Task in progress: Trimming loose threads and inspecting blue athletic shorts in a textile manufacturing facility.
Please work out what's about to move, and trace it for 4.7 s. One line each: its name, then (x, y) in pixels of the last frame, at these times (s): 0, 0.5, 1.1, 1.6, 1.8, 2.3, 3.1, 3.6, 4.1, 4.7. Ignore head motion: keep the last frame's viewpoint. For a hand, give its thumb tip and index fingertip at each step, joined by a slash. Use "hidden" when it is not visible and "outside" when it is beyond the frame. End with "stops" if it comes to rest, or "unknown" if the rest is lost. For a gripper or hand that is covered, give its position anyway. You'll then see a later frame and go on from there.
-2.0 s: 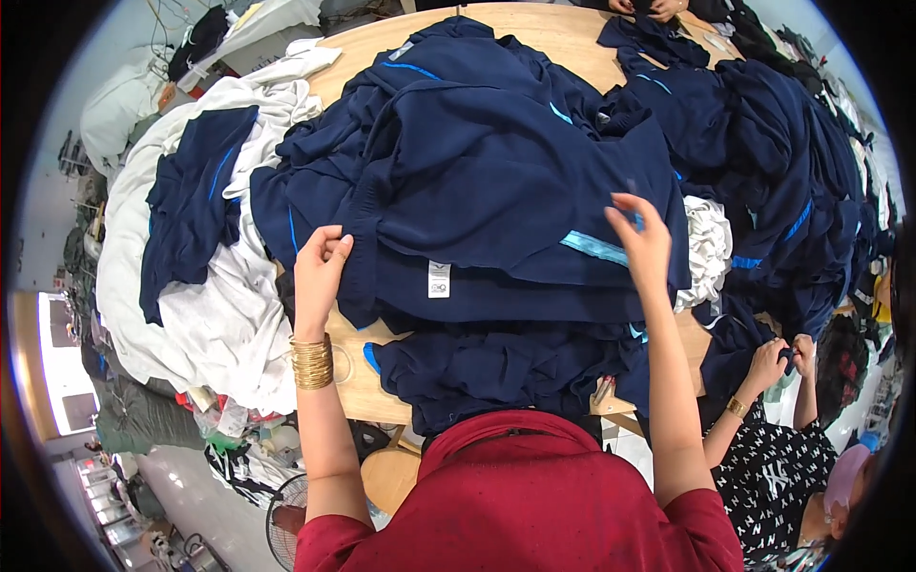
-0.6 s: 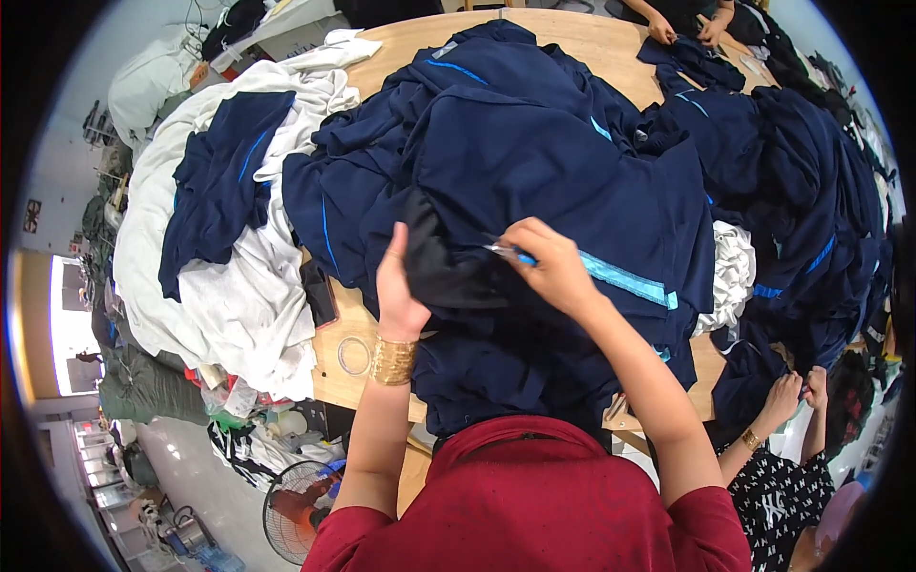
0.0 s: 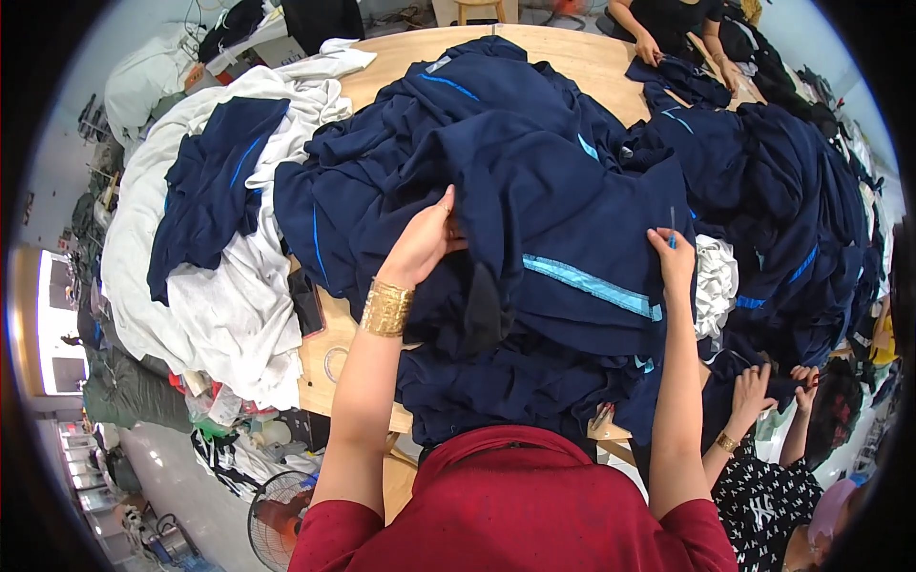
navy athletic shorts with light blue stripes: (551, 243) (512, 253) (540, 247) (548, 219) (543, 223) (510, 220) (512, 340) (530, 360) (552, 363) (531, 333)
blue thread snips: (671, 233) (713, 295) (760, 210) (686, 268) (575, 293) (515, 321) hidden hidden hidden hidden
left hand: (450, 189)/(475, 197) (356, 238)/(351, 248) (364, 154)/(373, 148) (399, 190)/(402, 176) (426, 203)/(430, 195) (479, 314)/(493, 290) (99, 342)/(132, 280) (81, 431)/(95, 371) (101, 406)/(115, 349) (116, 366)/(150, 298)
right hand: (652, 230)/(659, 232) (700, 288)/(700, 289) (746, 208)/(740, 210) (673, 251)/(668, 246) (564, 284)/(550, 273) (522, 326)/(510, 308) unknown

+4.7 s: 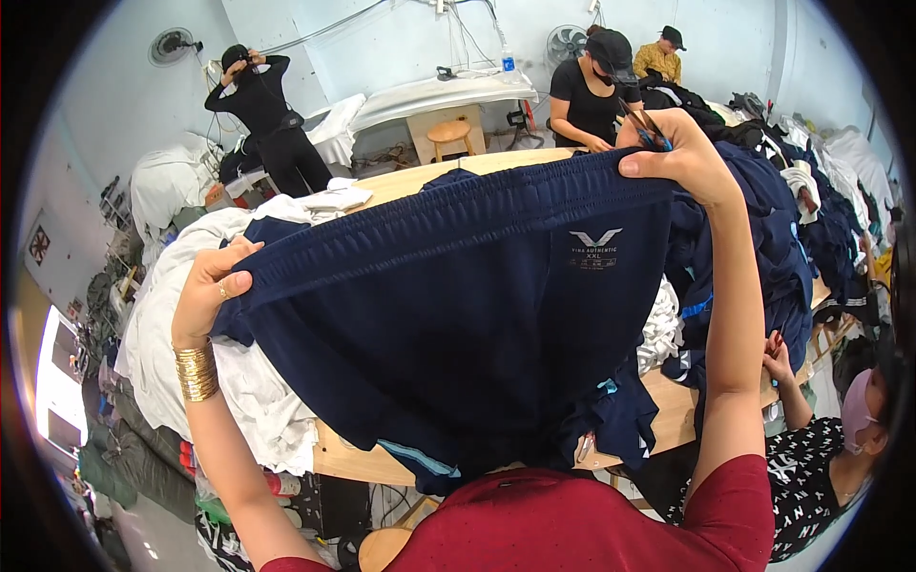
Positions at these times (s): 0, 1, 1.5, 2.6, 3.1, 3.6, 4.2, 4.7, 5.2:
navy athletic shorts with light blue stripes: (458, 307) (394, 195) (431, 285) (444, 299) (513, 429) (484, 456) (533, 413) (628, 383) (538, 408)
blue thread snips: (647, 130) (561, 234) (621, 311) (607, 325) stops
left hand: (250, 277)/(261, 275) (287, 284)/(292, 268) (375, 392)/(376, 381) (490, 354)/(487, 351) (428, 358)/(440, 372) (544, 473)/(581, 443) (422, 370)/(429, 357) (475, 359)/(481, 337) (504, 385)/(523, 358)
right hand: (617, 165)/(631, 158) (567, 224)/(551, 215) (612, 318)/(617, 301) (568, 393)/(556, 378) (724, 360)/(729, 353) (620, 522)/(616, 528) (574, 446)/(568, 441) (754, 408)/(746, 407) (471, 374)/(486, 337)

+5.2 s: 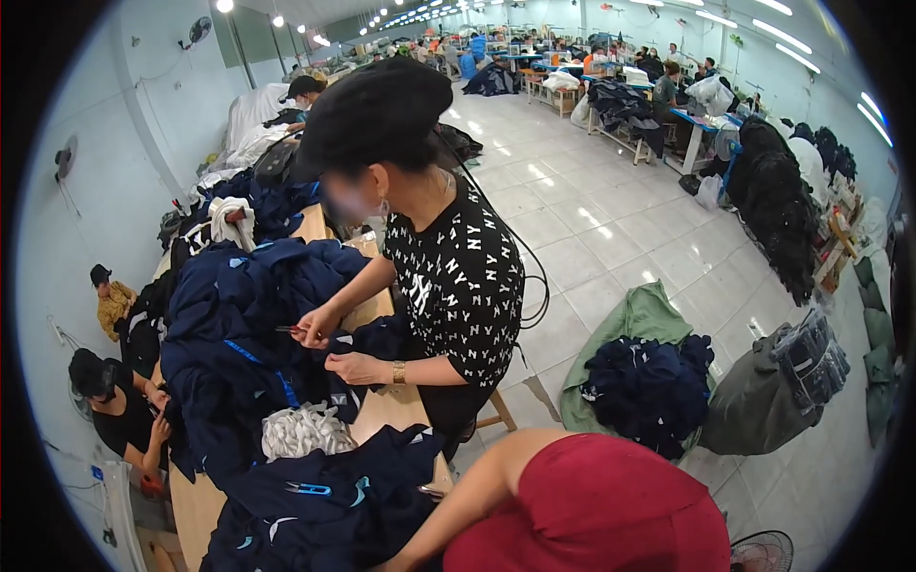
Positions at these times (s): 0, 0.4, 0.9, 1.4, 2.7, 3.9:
navy athletic shorts with light blue stripes: (401, 551) (399, 571) (394, 542) (381, 531) (320, 556) hidden
right hand: outside outside (353, 558)/(328, 545) outside (251, 489)/(233, 481) (303, 568)/(287, 571)

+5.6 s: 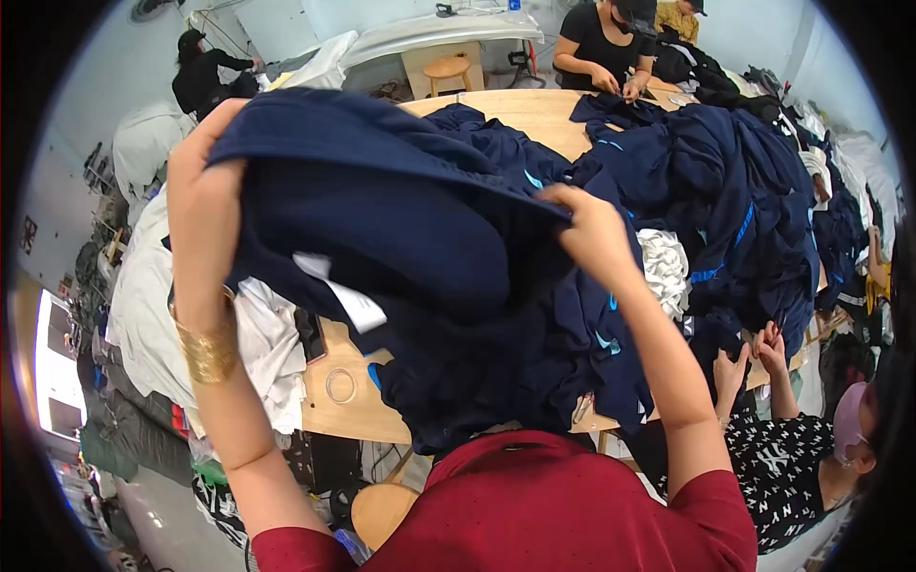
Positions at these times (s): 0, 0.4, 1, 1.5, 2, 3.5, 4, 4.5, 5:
navy athletic shorts with bright blue trim: (394, 222) (465, 250) (467, 291) (485, 287) (485, 287) (457, 267) (462, 275) (465, 286) (448, 287)
blue thread snips: hidden hidden hidden hidden hidden (584, 305) (613, 268) (636, 264) (559, 321)
left hand: (264, 160)/(283, 125) (145, 251)/(162, 211) (337, 206)/(323, 187) (493, 357)/(499, 352) (533, 333)/(534, 333) (511, 300)/(523, 286) (484, 270)/(498, 281) (493, 317)/(482, 315) (475, 263)/(501, 261)
right hand: (560, 226)/(543, 193) (778, 238)/(758, 193) (546, 181)/(546, 156) (639, 328)/(639, 322) (631, 336)/(635, 322) (577, 311)/(575, 302) (591, 273)/(586, 285) (629, 248)/(624, 254) (537, 333)/(537, 300)

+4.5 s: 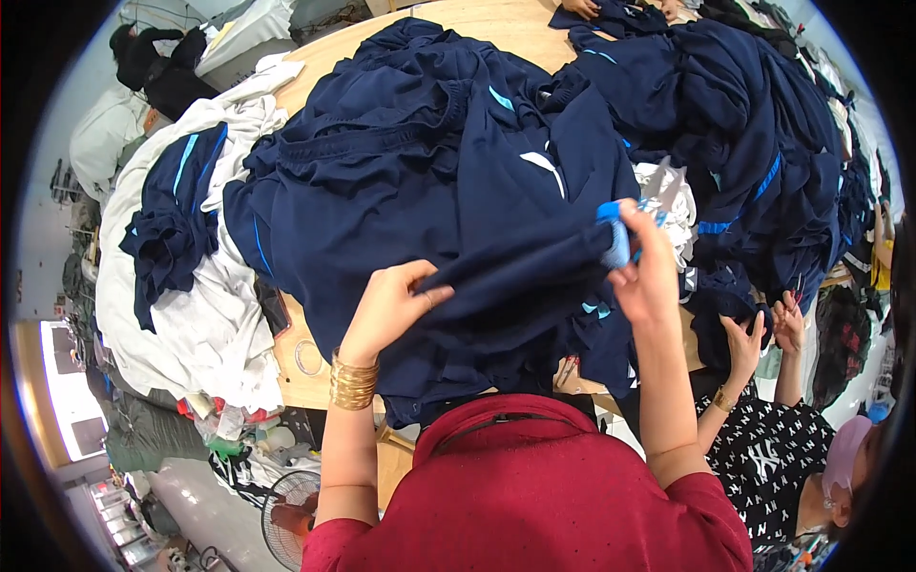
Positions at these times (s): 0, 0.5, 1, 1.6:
navy athletic shorts with bright blue trim: (422, 236) (404, 237) stops
blue thread snips: (637, 229) (529, 299) (581, 263) (617, 257)
left hand: (447, 291)/(435, 286) (414, 230)/(447, 223) (405, 224)/(441, 250) (499, 296)/(507, 292)
right hand: (628, 206)/(620, 213) (500, 315)/(499, 271) (539, 279)/(530, 279) (568, 279)/(560, 274)

